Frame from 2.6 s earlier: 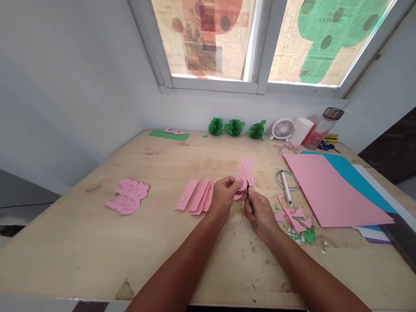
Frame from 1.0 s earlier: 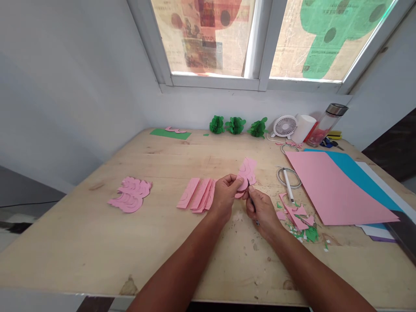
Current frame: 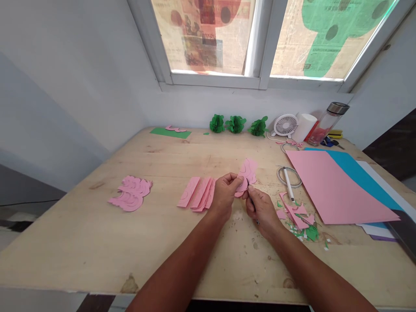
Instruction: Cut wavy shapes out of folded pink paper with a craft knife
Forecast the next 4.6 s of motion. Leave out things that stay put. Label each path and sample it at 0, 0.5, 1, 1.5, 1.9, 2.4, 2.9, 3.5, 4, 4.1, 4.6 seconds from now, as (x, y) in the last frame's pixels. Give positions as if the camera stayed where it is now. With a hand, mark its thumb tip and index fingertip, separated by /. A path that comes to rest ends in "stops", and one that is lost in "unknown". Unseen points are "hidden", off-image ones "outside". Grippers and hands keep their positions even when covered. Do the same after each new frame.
folded pink paper with wavy outline: (246, 175) (246, 177) (246, 177) (245, 177) (245, 177) (245, 178) (245, 178) (242, 174) (247, 175) (248, 177) (252, 181)
small dark craft snips: (251, 200) (251, 199) (251, 199) (251, 199) (250, 199) (251, 200) (251, 199) (251, 195) (257, 200) (258, 200) (266, 191)
left hand: (245, 177)/(242, 183) (245, 178)/(243, 184) (245, 178)/(242, 184) (245, 178)/(242, 185) (246, 179)/(243, 187) (245, 178)/(241, 186) (246, 178)/(242, 186) (241, 176)/(239, 179) (248, 179)/(242, 187) (250, 181)/(244, 189) (257, 188)/(256, 192)
right hand: (249, 186)/(244, 198) (249, 186)/(244, 199) (248, 186)/(245, 198) (248, 186)/(244, 198) (250, 186)/(243, 198) (249, 186)/(243, 199) (249, 187)/(244, 199) (250, 186)/(244, 197) (254, 183)/(253, 200) (256, 183)/(255, 200) (258, 184)/(259, 191)

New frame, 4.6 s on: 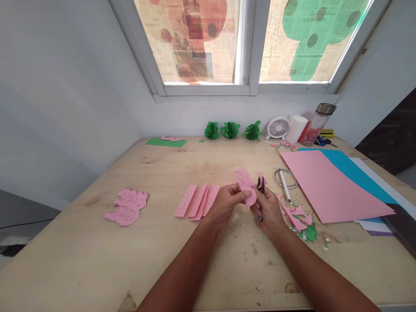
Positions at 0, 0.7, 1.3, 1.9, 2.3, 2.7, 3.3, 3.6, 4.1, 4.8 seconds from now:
folded pink paper with wavy outline: (246, 185) (247, 185) (248, 186) (249, 189) (249, 190) (247, 188) (242, 183) stops
small dark craft snips: (261, 194) (262, 193) (264, 193) (264, 193) (261, 193) (260, 192) (257, 204) stops
left hand: (252, 192)/(251, 196) (247, 188)/(244, 195) (250, 191)/(243, 196) (250, 190)/(246, 194) (249, 189)/(249, 191) (247, 187)/(248, 188) (241, 181)/(241, 185) (240, 181)/(239, 183) stops
right hand: (253, 188)/(254, 195) (251, 189)/(258, 197) (254, 187)/(255, 189) (254, 188)/(254, 190) (251, 189)/(251, 185) (250, 189)/(253, 182) (252, 187)/(251, 199) (255, 186)/(253, 199) (253, 189)/(252, 206) (255, 190)/(254, 205)

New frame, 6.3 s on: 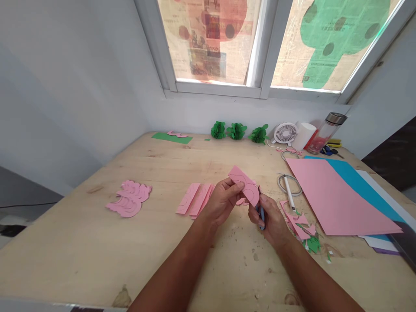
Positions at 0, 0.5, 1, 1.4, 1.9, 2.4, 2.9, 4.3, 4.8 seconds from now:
left hand: (246, 183)/(247, 188) (245, 184)/(245, 188) (245, 185)/(244, 190) (246, 185)/(245, 190) (246, 184)/(246, 188) (249, 187)/(249, 189) (252, 186)/(252, 193) stops

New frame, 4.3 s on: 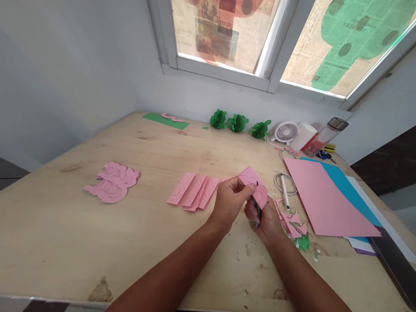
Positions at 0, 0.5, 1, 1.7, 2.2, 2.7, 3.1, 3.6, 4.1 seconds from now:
right hand: (256, 192)/(254, 213) (259, 192)/(252, 207) (255, 194)/(248, 204) (257, 191)/(256, 216) stops

